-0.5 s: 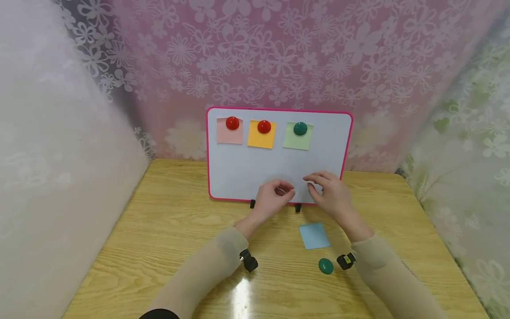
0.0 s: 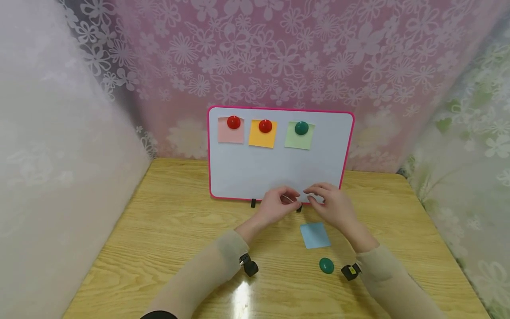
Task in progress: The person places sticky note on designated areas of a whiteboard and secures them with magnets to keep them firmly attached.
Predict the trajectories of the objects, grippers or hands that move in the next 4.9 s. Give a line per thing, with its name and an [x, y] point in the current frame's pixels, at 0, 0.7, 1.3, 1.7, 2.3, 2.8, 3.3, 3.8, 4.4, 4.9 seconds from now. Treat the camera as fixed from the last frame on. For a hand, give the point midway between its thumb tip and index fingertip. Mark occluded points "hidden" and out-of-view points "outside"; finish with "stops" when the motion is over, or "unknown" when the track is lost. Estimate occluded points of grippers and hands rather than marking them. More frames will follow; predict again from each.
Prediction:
left hand: [305, 200] [305, 206] [309, 216] [308, 219] [309, 223] stops
right hand: [312, 196] [320, 206] [326, 223] [329, 242] [328, 259] [327, 264] stops

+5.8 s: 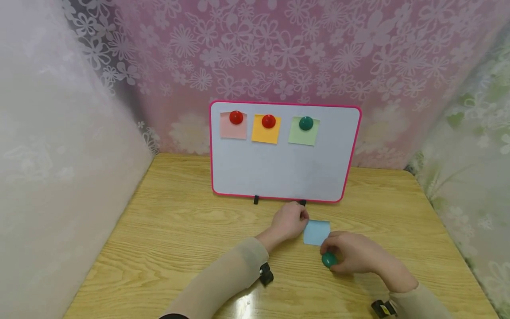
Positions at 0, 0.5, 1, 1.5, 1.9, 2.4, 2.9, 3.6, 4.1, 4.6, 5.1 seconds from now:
light blue sticky note: [317, 233] [313, 232] [309, 228] [300, 221] [295, 220] [289, 218] [279, 212] [265, 203] [256, 198] [244, 190] [238, 180]
green round magnet: [329, 260] [326, 255] [320, 243] [314, 234] [312, 232] [307, 229] [298, 222] [280, 210] [271, 202] [263, 195] [255, 181]
left hand: [312, 220] [311, 218] [308, 213] [298, 206] [293, 205] [286, 203] [276, 199] [260, 191] [251, 186] [239, 179] [233, 169]
right hand: [330, 263] [328, 256] [322, 243] [317, 235] [315, 233] [311, 229] [304, 224] [285, 214] [275, 205] [268, 197] [259, 184]

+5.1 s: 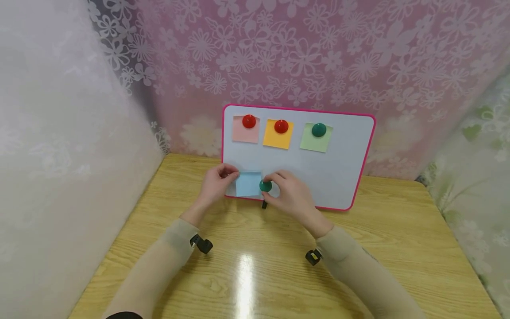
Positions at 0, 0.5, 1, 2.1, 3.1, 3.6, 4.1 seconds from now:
light blue sticky note: [249, 184] [244, 174] [243, 169] [241, 164] stops
green round magnet: [265, 185] [258, 172] [254, 167] [245, 159] stops
left hand: [244, 173] [241, 161] [241, 156] [238, 151] stops
right hand: [269, 189] [262, 176] [257, 170] [250, 160] stops

